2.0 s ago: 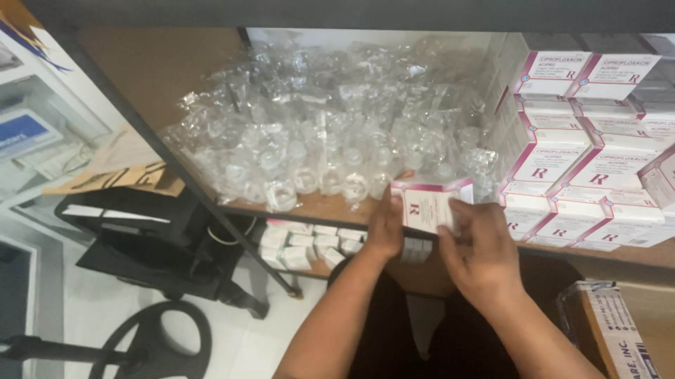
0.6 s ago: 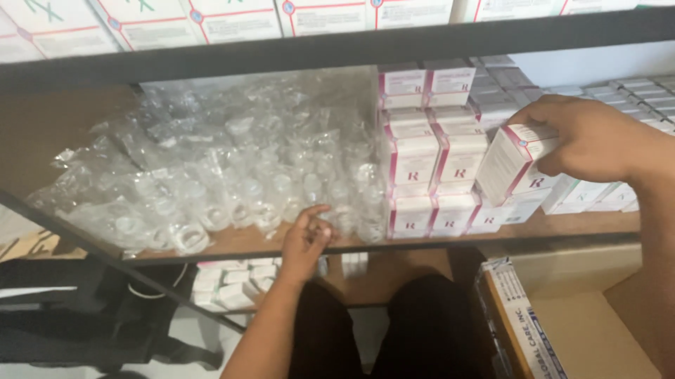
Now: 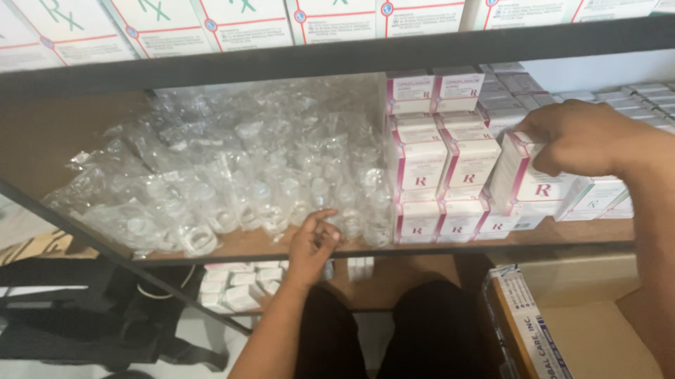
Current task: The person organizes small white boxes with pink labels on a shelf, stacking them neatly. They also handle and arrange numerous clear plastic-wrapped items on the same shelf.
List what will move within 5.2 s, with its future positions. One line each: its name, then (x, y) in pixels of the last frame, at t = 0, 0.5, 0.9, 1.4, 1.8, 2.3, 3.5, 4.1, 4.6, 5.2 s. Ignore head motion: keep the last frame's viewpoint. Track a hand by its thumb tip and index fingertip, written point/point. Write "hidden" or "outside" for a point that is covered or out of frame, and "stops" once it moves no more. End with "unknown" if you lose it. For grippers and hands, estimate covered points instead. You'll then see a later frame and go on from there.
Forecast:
white and pink medicine box: (529, 173) (513, 160) (518, 153) (517, 154) (529, 161) stops
left hand: (337, 235)/(334, 213) (338, 237)/(334, 216) (376, 224)/(377, 212) (463, 218)/(460, 159) (456, 197)/(461, 158) (446, 194)/(461, 158) stops
right hand: (547, 174)/(528, 131) (522, 172)/(512, 104) (513, 189)/(515, 125) (513, 184)/(520, 128) (527, 197)/(584, 126) (527, 188)/(581, 152) (462, 227)/(555, 175) (456, 234)/(534, 183) (451, 226)/(483, 211) (451, 249)/(460, 241)

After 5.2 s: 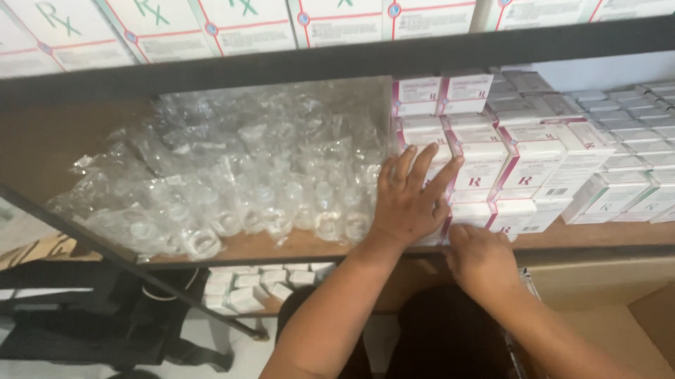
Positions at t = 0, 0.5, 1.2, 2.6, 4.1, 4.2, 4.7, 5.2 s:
white and pink medicine box: (417, 95) (417, 95) (417, 95) (417, 95) (392, 117) (388, 141) (372, 222) (343, 232)
left hand: (441, 192)/(460, 158) (438, 195)/(458, 163) (431, 238)/(428, 221) (428, 230)/(428, 218) (379, 124)/(377, 93) (374, 144)/(372, 109) (359, 261)/(330, 196) (346, 258)/(326, 204)
right hand: (449, 249)/(457, 241) (462, 188)/(477, 194) (449, 243)/(459, 237) (455, 231)/(459, 223) (437, 165)/(441, 127) (422, 185)/(448, 115) (377, 251)/(406, 196) (354, 247)/(350, 206)

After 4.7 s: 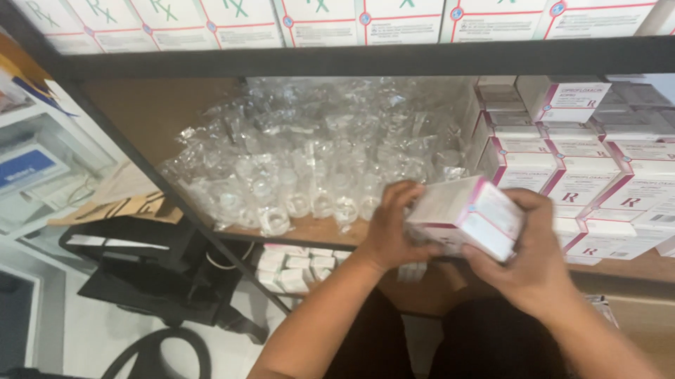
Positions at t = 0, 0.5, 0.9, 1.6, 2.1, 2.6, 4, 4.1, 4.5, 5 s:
white and pink medicine box: (466, 218) (426, 225) (429, 232) (427, 234) (434, 233) (434, 230) stops
clear plastic-wrapped bottle: hidden hidden hidden hidden hidden hidden (444, 228) (444, 229) (463, 204) (468, 206)
left hand: (441, 256)/(422, 187) (420, 252)/(409, 195) (423, 262)/(415, 210) stops
right hand: (467, 248)/(509, 197) (437, 241)/(439, 199) (448, 237)/(445, 206) (445, 242)/(441, 210) (453, 215)/(454, 209) (467, 242)/(465, 235) (454, 236)/(447, 216) (451, 237)/(446, 218) (498, 208)/(477, 182) (503, 205)/(492, 178)

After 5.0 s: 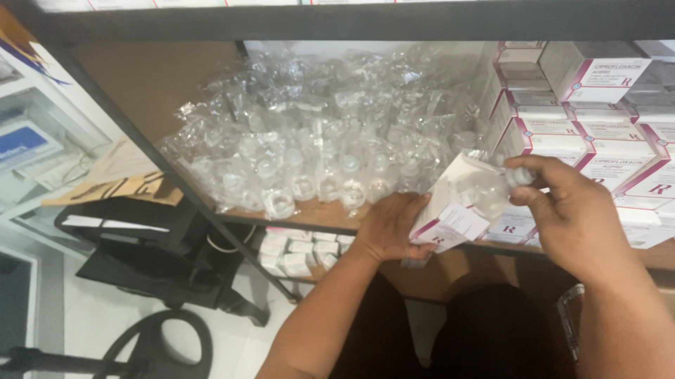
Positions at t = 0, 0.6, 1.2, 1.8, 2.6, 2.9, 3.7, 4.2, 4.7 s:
clear plastic-wrapped bottle: (486, 194) (468, 201) hidden hidden hidden hidden hidden hidden hidden
right hand: (525, 193)/(513, 164) (481, 205)/(470, 192) (478, 228)/(468, 212) (482, 232)/(460, 200) (474, 222)/(451, 190) (482, 239)/(461, 211) (465, 228)/(457, 212) (469, 240)/(455, 223) (475, 248)/(471, 231)

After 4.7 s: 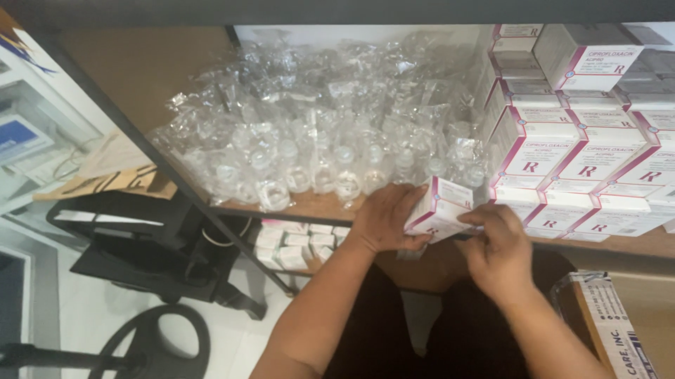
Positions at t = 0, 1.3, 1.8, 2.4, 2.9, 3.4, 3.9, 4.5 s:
white and pink medicine box: (439, 210) (465, 221) (564, 113) (591, 75) (566, 46) (574, 55) (595, 44) (594, 44)
white and pink medicine box: (598, 64) (598, 64) (598, 64) (629, 60) (600, 59) (600, 67) (615, 62) (617, 60)
left hand: (429, 237)/(422, 185) (433, 240)/(433, 201) (511, 179)/(529, 114) (558, 110)/(565, 50) (529, 66)/(543, 10) (554, 73)/(544, 9) (592, 86)/(618, 20) (582, 86)/(614, 27)
right hand: (470, 238)/(467, 220) (474, 262)/(481, 187) (555, 181)/(568, 140) (643, 78)/outside (609, 92)/(658, 19) (607, 93)/(657, 26) (648, 85)/outside (625, 78)/(653, 26)

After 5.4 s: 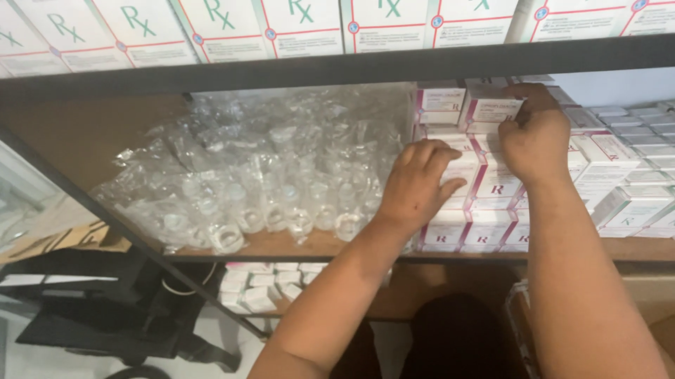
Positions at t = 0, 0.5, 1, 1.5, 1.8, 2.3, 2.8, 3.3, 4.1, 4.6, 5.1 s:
left hand: (459, 182)/(455, 157) (479, 229)/(491, 206) (472, 235)/(487, 210) (472, 233)/(486, 210) (473, 236)/(483, 211) (462, 260)/(459, 246) (451, 265)/(460, 245) (460, 266)/(450, 259) (548, 277)/(534, 270) (509, 268)/(503, 259) (352, 228)/(354, 213)
right hand: (510, 121)/(510, 92) (477, 124)/(521, 95) (477, 116)/(517, 76) (477, 126)/(513, 69) (435, 161)/(449, 129) (473, 229)/(485, 239) (465, 263)/(472, 260) (469, 268)/(468, 256) (555, 263)/(549, 259) (529, 279)/(532, 272) (425, 270)/(416, 250)

